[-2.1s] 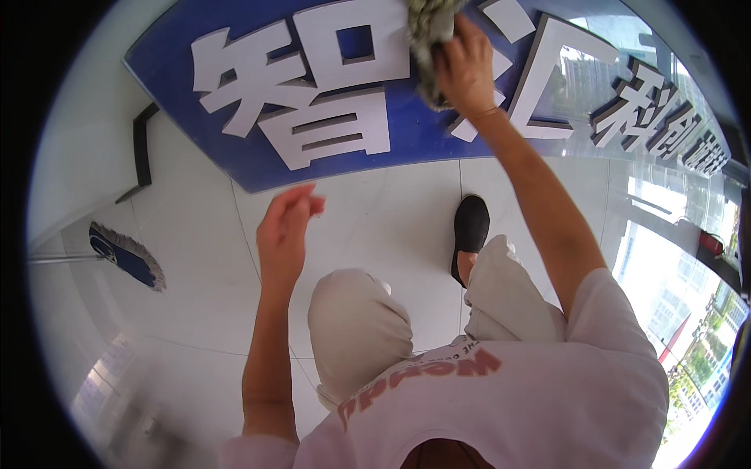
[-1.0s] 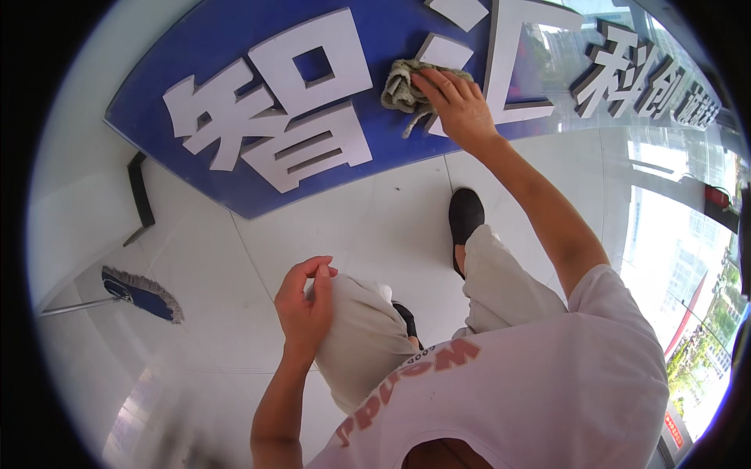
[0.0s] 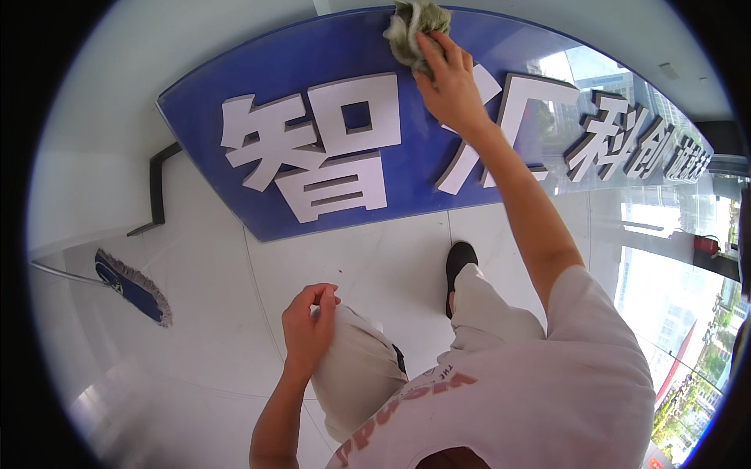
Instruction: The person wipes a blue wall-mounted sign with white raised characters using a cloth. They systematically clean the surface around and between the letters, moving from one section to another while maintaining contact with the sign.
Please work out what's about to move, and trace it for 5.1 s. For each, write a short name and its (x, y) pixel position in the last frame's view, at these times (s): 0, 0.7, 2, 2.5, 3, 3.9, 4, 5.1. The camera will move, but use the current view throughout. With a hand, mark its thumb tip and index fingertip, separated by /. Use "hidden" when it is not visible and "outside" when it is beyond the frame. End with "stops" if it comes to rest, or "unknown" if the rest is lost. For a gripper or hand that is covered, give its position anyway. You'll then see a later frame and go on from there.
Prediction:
gray-green cleaning cloth: (415, 33) (431, 137) (480, 109) (487, 132) (485, 102) (418, 21) (350, 39) (341, 64)
left hand: (327, 294)/(332, 292) (324, 280)/(325, 280) (320, 276)/(324, 278) (326, 277)/(327, 279) (331, 272)/(331, 273) (339, 269)/(341, 269) (348, 263)/(349, 263) (366, 259)/(365, 259)
right hand: (427, 71)/(426, 35) (451, 148)/(434, 125) (485, 116)/(492, 93) (498, 133)/(495, 118) (499, 87)/(487, 74) (416, 42)/(414, 16) (371, 63)/(360, 37) (348, 117)/(328, 92)

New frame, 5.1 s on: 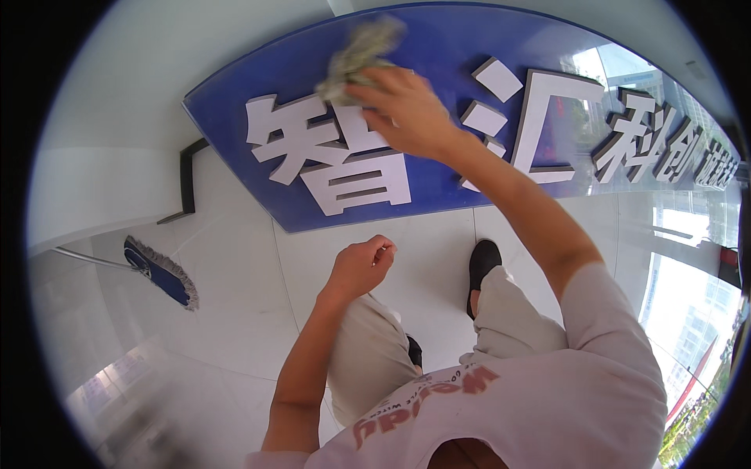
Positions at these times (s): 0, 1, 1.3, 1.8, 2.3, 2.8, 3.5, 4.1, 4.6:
gray-green cleaning cloth: (360, 61) (239, 93) (217, 122) (335, 237) (295, 152) (397, 174) (386, 216) (323, 211) (348, 198)
left hand: (388, 253)/(388, 253) (367, 269)/(368, 269) (365, 274)/(365, 273) (346, 292)/(346, 292) (370, 270)/(371, 269) (356, 270)/(358, 272) (366, 265)/(367, 267) stops
right hand: (369, 113)/(348, 89) (254, 97)/(234, 82) (221, 150)/(205, 143) (362, 254)/(342, 251) (330, 164)/(304, 159) (433, 189)/(408, 182) (394, 230)/(378, 230) (363, 209)/(346, 206) (380, 200)/(353, 190)

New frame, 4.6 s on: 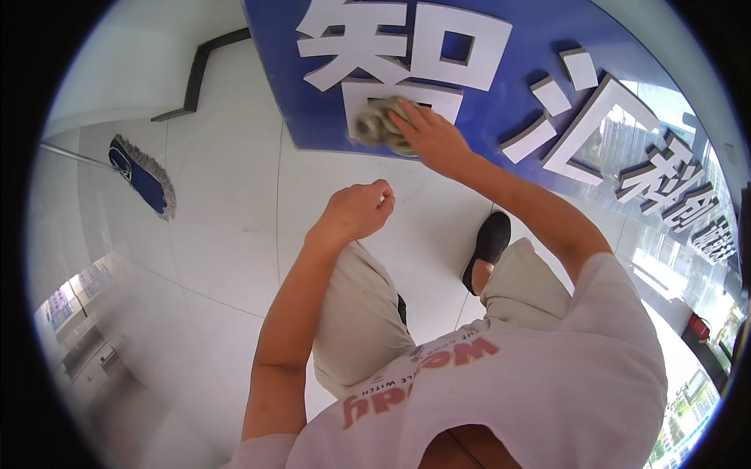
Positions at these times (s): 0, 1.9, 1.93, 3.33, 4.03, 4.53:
gray-green cleaning cloth: (385, 124) (529, 191) (538, 193) (542, 113) (530, 118) (548, 203)
left hand: (386, 200)/(384, 203) (376, 199)/(371, 200) (376, 199)/(372, 200) (382, 180)/(378, 183) (400, 185)/(395, 186) (375, 166)/(375, 166)
right hand: (418, 137)/(394, 117) (543, 205)/(542, 191) (549, 205)/(551, 192) (536, 134)/(557, 121) (544, 142)/(547, 119) (557, 204)/(559, 187)

